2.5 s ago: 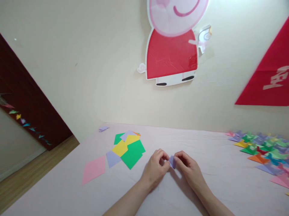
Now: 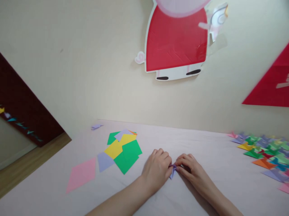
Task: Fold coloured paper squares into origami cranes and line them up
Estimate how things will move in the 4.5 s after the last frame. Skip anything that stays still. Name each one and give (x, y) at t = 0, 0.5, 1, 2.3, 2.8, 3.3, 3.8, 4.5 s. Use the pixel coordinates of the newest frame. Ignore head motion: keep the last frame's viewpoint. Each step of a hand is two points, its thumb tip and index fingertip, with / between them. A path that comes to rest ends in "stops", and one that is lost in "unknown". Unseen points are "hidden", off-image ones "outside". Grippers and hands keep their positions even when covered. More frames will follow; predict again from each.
folded purple origami paper: (173, 171) (170, 171) (170, 171) (170, 157) (172, 160) (174, 162) (173, 159) (172, 159)
left hand: (173, 166)/(171, 168) (170, 162)/(170, 166) (171, 161)/(170, 164) (171, 159)/(168, 148) (173, 163)/(175, 159) (175, 163)/(176, 160) (176, 156)/(174, 159) (175, 154)/(172, 158)
right hand: (176, 166)/(175, 170) (173, 165)/(174, 167) (173, 165)/(173, 165) (175, 156)/(174, 156) (174, 157)/(170, 159) (175, 157)/(171, 159) (174, 155)/(172, 155) (177, 154)/(175, 158)

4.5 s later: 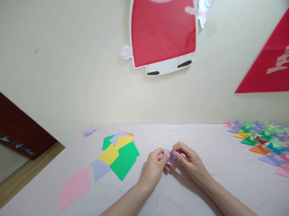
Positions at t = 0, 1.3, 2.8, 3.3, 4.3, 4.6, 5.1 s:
left hand: (173, 153)/(171, 156) (171, 154)/(172, 158) (183, 184)/(173, 161) (183, 183)/(174, 161) (179, 191)/(166, 165) (178, 191)/(165, 165) (165, 174)/(163, 165)
right hand: (174, 152)/(174, 156) (173, 150)/(174, 155) (178, 149)/(177, 148) (181, 151)/(175, 142) (171, 154)/(168, 143) (176, 154)/(169, 143) (179, 159)/(169, 160)

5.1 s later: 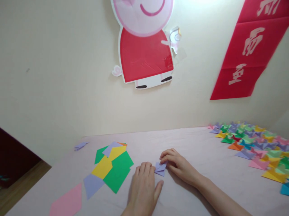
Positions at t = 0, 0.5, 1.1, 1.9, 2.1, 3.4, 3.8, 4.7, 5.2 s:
folded purple origami paper: (160, 169) (162, 173) (162, 173) (164, 171) (164, 172) (166, 172) (165, 171) (162, 171) (162, 172)
left hand: (159, 181)/(156, 172) (158, 175)/(161, 170) (157, 180)/(166, 174) (160, 175)/(166, 178) (159, 175)/(164, 179) (163, 167)/(163, 169) (162, 169)/(163, 168) (158, 162)/(161, 166) (158, 162)/(161, 166)
right hand: (170, 164)/(161, 165) (165, 163)/(162, 163) (168, 176)/(164, 176) (173, 170)/(166, 175) (172, 168)/(165, 172) (167, 166)/(167, 169) (166, 165)/(167, 170) (163, 167)/(164, 170) (161, 164)/(164, 169)

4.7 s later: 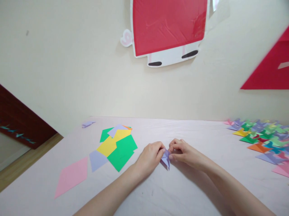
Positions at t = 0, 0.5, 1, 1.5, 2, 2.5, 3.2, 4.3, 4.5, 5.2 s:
folded purple origami paper: (166, 158) (166, 159) (165, 158) (165, 157) (166, 146) (169, 151) (169, 149) (169, 152) (166, 151) (167, 151)
left hand: (164, 150)/(166, 154) (164, 150)/(166, 154) (166, 151)/(167, 153) (163, 145)/(164, 150) (170, 151)/(173, 145) (176, 153)/(177, 152) (172, 146)/(171, 151) (162, 166)/(168, 154) stops
right hand: (168, 156)/(169, 158) (167, 153)/(169, 158) (165, 151)/(167, 155) (166, 152)/(169, 154) (169, 146)/(171, 150) (171, 148)/(167, 151) (170, 144)/(169, 147) (172, 144)/(168, 144) (170, 147)/(168, 141) (169, 147)/(166, 138)

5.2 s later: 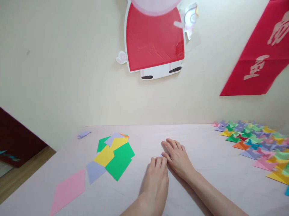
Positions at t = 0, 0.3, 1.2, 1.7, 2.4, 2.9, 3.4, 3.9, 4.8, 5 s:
left hand: (161, 171)/(165, 160) (159, 174)/(163, 163) (166, 161)/(162, 151) (164, 160)/(164, 156) (164, 157)/(165, 156) (162, 155)/(161, 157) (161, 153)/(161, 154) (160, 155)/(162, 152) (161, 154)/(164, 156) (161, 154)/(164, 156)
right hand: (165, 152)/(162, 143) (166, 152)/(161, 144) (170, 150)/(162, 143) (172, 149)/(165, 146) (169, 157)/(168, 159) (167, 153)/(169, 158) (169, 152)/(168, 152) (168, 153)/(169, 155) stops

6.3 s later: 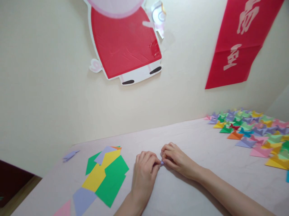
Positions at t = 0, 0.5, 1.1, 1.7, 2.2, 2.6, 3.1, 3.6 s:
folded purple origami paper: (162, 163) (160, 162) (159, 162) (159, 162) (159, 162) (160, 162) (157, 155) (157, 157)
left hand: (159, 163)/(160, 166) (157, 162)/(159, 165) (157, 162)/(159, 166) (156, 162)/(158, 163) (155, 161)/(156, 164) (159, 161)/(159, 165) (155, 157)/(155, 160) (160, 160)/(160, 164)
right hand: (163, 159)/(164, 164) (164, 162)/(163, 160) (164, 161)/(164, 163) (161, 159)/(163, 163) (162, 155)/(163, 161) (160, 158)/(163, 162) (157, 156)/(160, 160) (159, 154)/(159, 157)

